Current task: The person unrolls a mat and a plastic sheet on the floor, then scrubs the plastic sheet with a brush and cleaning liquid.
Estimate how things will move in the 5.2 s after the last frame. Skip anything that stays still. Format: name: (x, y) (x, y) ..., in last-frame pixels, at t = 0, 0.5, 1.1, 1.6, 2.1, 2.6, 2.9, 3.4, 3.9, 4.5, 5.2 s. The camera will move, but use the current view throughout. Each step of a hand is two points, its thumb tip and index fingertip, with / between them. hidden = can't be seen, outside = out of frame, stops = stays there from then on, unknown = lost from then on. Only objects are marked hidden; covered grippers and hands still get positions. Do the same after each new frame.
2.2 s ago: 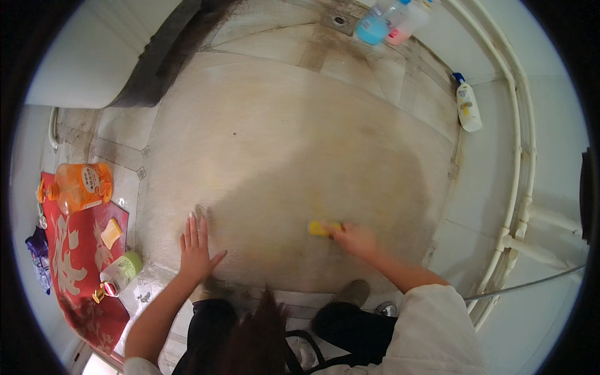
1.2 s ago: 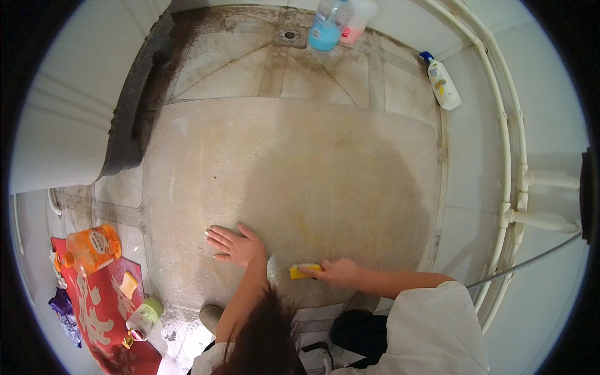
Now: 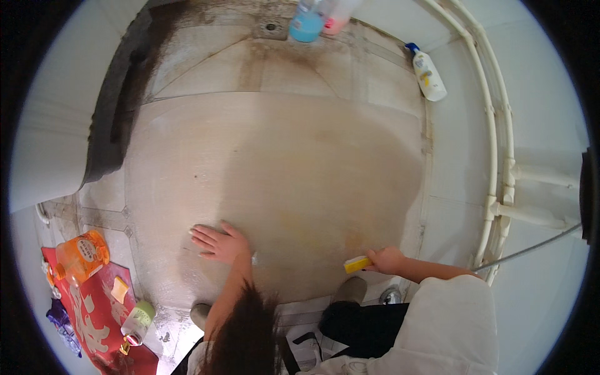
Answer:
yellow scrub brush: (357, 264) (348, 257) (365, 107) (412, 229) (367, 110) (420, 152) (393, 135) (206, 116) (140, 169) (294, 99) (420, 140)
right hand: (362, 268)/(369, 256) (349, 265)/(359, 264) (360, 115)/(368, 123) (411, 233)/(424, 227) (358, 118)/(374, 111) (413, 153)/(424, 148) (383, 145)/(401, 135) (205, 135)/(215, 112) (146, 182)/(136, 164) (295, 112)/(300, 97) (412, 145)/(424, 138)

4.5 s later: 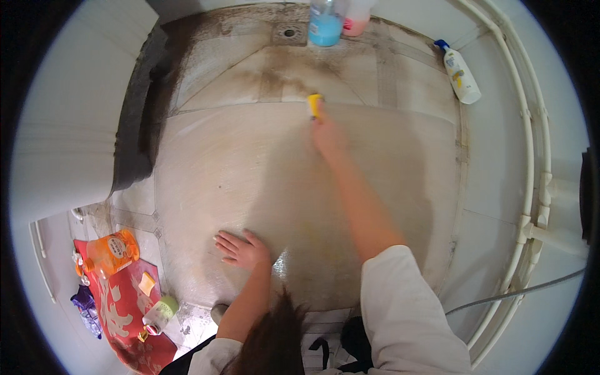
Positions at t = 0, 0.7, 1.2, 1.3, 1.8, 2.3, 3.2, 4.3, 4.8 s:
yellow scrub brush: (316, 107) (454, 146) (392, 113) (349, 109) (183, 143) (233, 106) (438, 238) (446, 165) (400, 176)
right hand: (318, 121)/(323, 105) (446, 152)/(458, 144) (385, 124)/(400, 109) (345, 124)/(357, 108) (188, 156)/(183, 136) (230, 122)/(234, 103) (431, 245)/(442, 239) (437, 164)/(452, 169) (406, 196)/(411, 178)

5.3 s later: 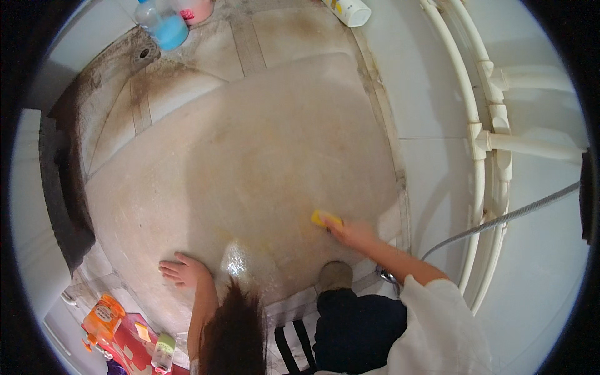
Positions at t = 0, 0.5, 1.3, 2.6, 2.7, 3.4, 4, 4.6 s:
yellow scrub brush: (325, 219) (345, 97) (355, 203) (391, 201) (394, 193) (330, 61) (361, 85) (204, 92)
right hand: (336, 231)/(325, 217) (348, 115)/(357, 111) (355, 212)/(365, 212) (382, 198)/(382, 212) (383, 191)/(383, 204) (326, 65)/(334, 77) (349, 87)/(357, 99) (198, 105)/(214, 110)

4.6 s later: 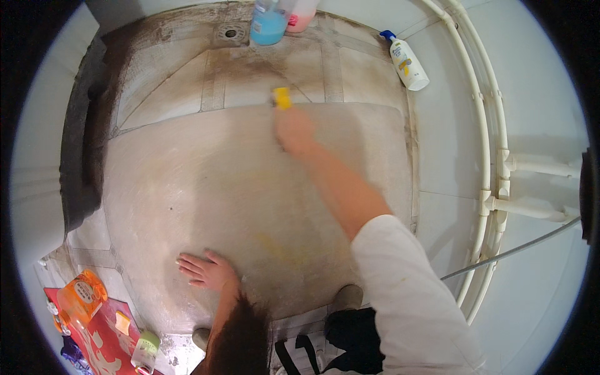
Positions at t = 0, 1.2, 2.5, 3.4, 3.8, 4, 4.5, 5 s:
yellow scrub brush: (282, 99) (161, 302) (386, 135) (253, 113) (125, 219) (151, 198) (376, 150) (392, 226)
left hand: (203, 252)/(179, 257) (216, 250)/(192, 255) (207, 250)/(181, 254) (206, 250)/(182, 254) unknown
right hand: (275, 110)/(283, 119) (171, 301)/(154, 304) (382, 145)/(389, 134) (252, 130)/(259, 139) (139, 226)/(122, 207) (158, 219)/(146, 198) (373, 162)/(381, 145) (394, 237)/(402, 223)

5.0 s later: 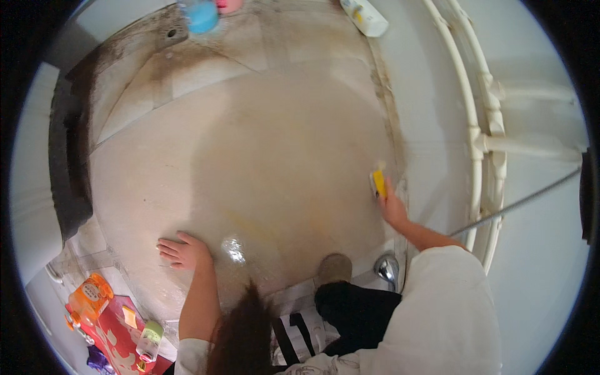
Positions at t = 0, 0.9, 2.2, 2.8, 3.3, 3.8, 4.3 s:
yellow scrub brush: (379, 184) (381, 147) (375, 167) (332, 234) (375, 233) (247, 282) (312, 253)
left hand: (180, 233)/(161, 240) (172, 234)/(155, 243) (176, 226)/(156, 235) (192, 259)/(163, 242) (190, 258)/(162, 238) (184, 262)/(157, 245) (195, 313)/(160, 290)
right hand: (382, 196)/(389, 179) (378, 153)/(383, 162) (374, 180)/(382, 181) (329, 242)/(335, 247) (365, 239)/(368, 249) (252, 290)/(265, 290) (307, 262)/(317, 265)

